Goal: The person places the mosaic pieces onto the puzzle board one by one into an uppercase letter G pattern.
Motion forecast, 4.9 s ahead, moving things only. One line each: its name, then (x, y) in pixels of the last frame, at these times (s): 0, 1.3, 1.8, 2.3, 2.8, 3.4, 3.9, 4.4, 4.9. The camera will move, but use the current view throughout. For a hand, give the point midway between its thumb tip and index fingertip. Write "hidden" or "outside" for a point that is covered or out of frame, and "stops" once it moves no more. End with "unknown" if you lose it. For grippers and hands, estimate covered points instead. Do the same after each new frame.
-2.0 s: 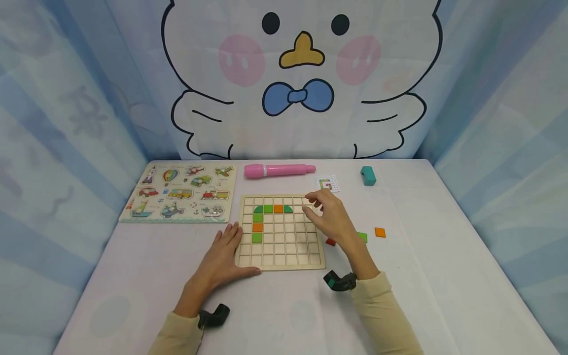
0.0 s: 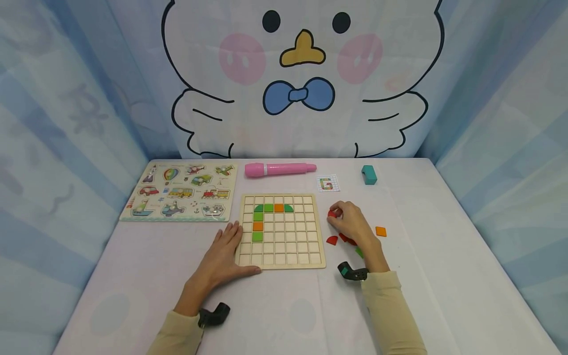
red quarter-circle mosaic piece: (333, 213) (310, 212) (294, 217) (273, 231) (260, 241) (257, 246) stops
right hand: (331, 214) (310, 213) (294, 219) (275, 232) (262, 241) (260, 244) (262, 243) (267, 235) (278, 225)

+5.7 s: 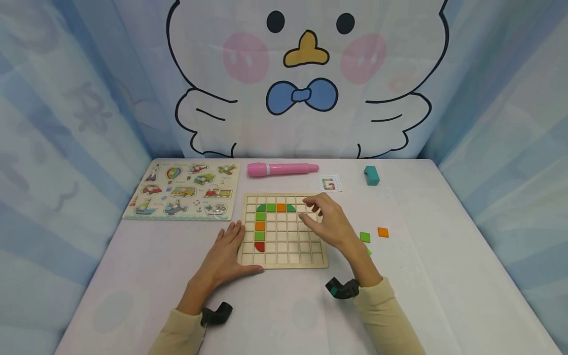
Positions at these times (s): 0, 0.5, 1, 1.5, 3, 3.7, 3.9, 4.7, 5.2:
green square mosaic piece: (365, 237) (365, 237) (365, 237) (365, 237) (362, 227) (338, 207) (334, 205) (319, 209) (305, 216)
right hand: (304, 209) (324, 207) (347, 211) (361, 219) (362, 227) (339, 207) (336, 205) (321, 209) (307, 216)

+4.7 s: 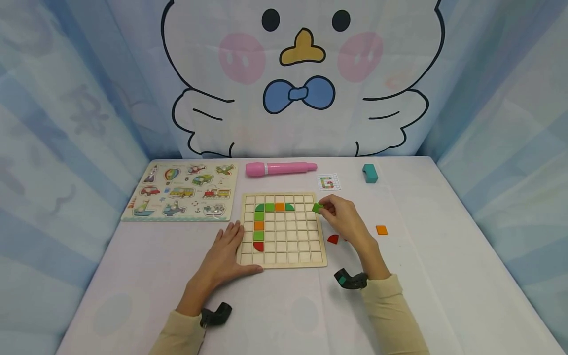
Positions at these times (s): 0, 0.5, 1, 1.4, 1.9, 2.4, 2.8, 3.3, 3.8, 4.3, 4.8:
green square mosaic piece: (317, 208) (304, 215) (289, 226) (281, 234) (272, 244) stops
right hand: (320, 207) (305, 215) (291, 226) (283, 233) (274, 241) (271, 244) (270, 245) (273, 242) (287, 226) (305, 215) (333, 207)

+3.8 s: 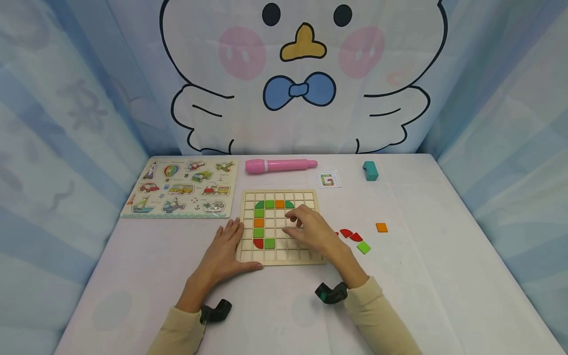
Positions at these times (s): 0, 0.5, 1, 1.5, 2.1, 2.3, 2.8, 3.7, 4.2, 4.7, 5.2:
orange square mosaic piece: (382, 227) (382, 227) (382, 227) (382, 227) (382, 227) (382, 227) (381, 227) (381, 223) (373, 213) (356, 208) (333, 210)
right hand: (287, 224) (306, 213) (333, 204) (353, 201) (368, 209) (372, 213) (376, 221) (377, 223) (373, 212) (357, 209) (334, 210)

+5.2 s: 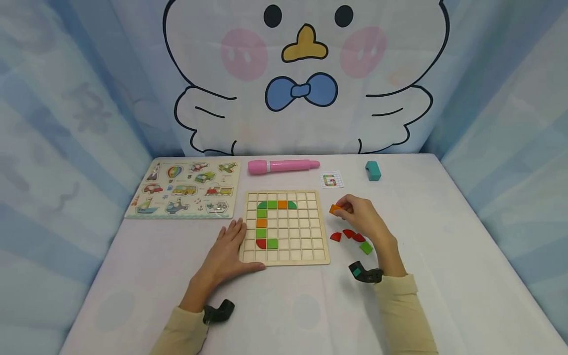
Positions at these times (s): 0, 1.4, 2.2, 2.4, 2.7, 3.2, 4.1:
orange square mosaic piece: (335, 210) (290, 236) (283, 244) stops
right hand: (337, 210) (291, 233) (285, 241) (285, 242) (285, 243) (286, 240) (304, 229)

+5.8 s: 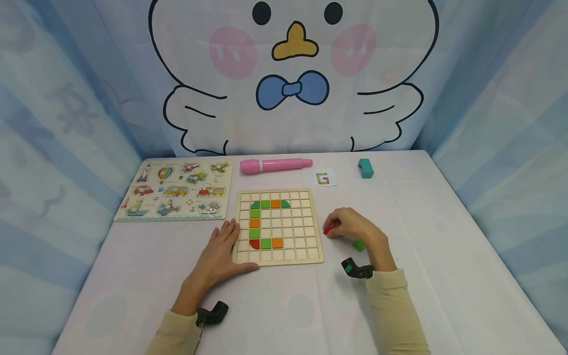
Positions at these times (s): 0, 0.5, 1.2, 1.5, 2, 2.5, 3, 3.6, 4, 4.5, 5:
red quarter-circle mosaic piece: (328, 231) (324, 224) (303, 231) (297, 235) (290, 241) stops
right hand: (327, 232) (323, 227) (304, 229) (300, 232) (291, 238) (290, 242) (289, 241) (298, 233) (306, 226) (322, 225) (343, 231)

